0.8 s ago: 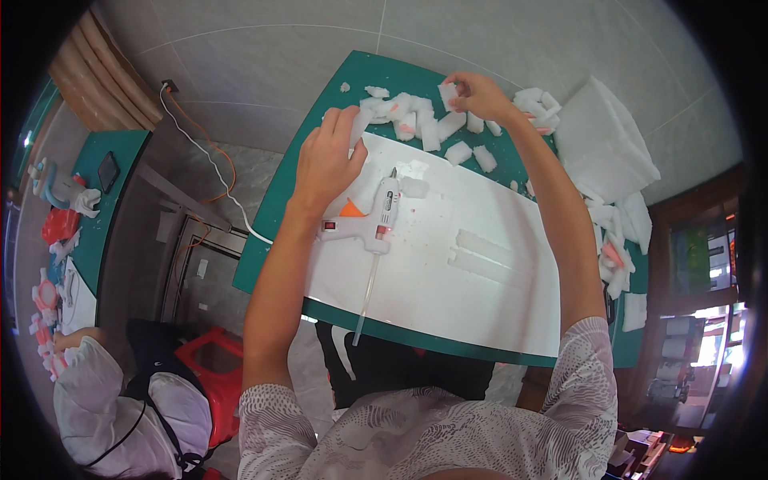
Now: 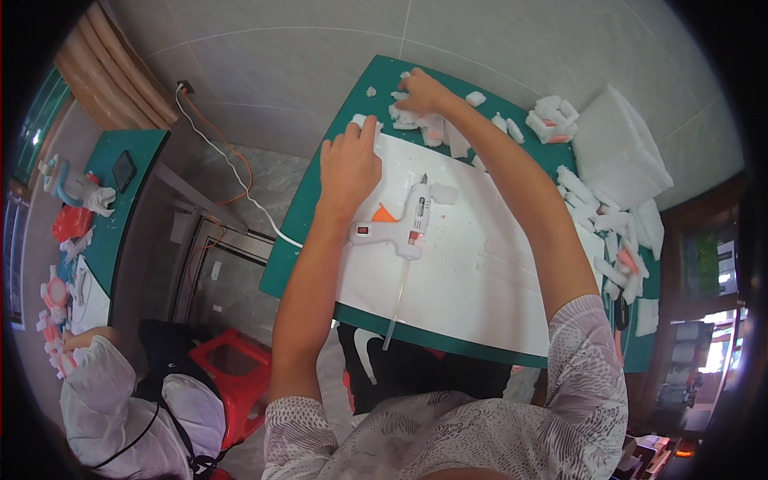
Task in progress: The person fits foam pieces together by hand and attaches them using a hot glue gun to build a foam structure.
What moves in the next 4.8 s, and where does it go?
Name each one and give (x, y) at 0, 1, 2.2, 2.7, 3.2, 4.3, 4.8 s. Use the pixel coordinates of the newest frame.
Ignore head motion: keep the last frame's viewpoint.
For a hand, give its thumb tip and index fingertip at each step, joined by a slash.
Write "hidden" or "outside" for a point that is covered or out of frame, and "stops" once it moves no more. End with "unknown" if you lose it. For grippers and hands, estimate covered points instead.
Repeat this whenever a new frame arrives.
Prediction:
thin white foam piece: hidden hidden (564, 198) (564, 221) (556, 215) stops
left hand: (369, 154)/(371, 120) (370, 150)/(370, 117) (373, 146)/(375, 114) (509, 133)/(533, 112) (553, 214)/(550, 196) (544, 228)/(551, 209) (544, 231)/(551, 212)
right hand: (405, 103)/(401, 89) (404, 127)/(410, 118) (577, 195)/(569, 194) (574, 218)/(563, 212) (569, 225)/(564, 213) (556, 233)/(560, 217) (555, 234)/(560, 220)

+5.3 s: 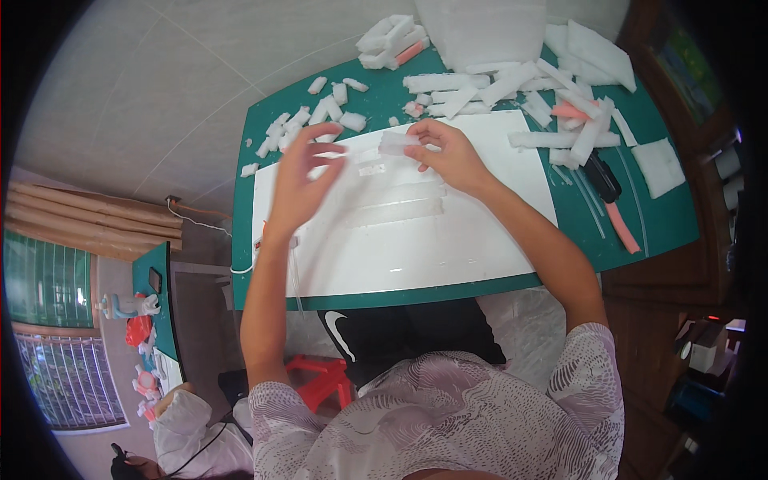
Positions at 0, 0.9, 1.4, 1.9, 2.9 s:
white hot glue gun: (285, 220) (289, 223) (261, 207) (316, 204) (226, 221)
thin white foam piece: (397, 144) (407, 141) (405, 145) (370, 150) (356, 106)
left hand: (338, 164)/(333, 132) (272, 250)/(270, 223) (253, 237)/(247, 211) (312, 229)/(294, 199) (228, 241)/(240, 228)
right hand: (404, 151)/(406, 139) (414, 145)/(415, 139) (411, 148)/(413, 141) (380, 152)/(362, 154) (360, 110)/(369, 100)

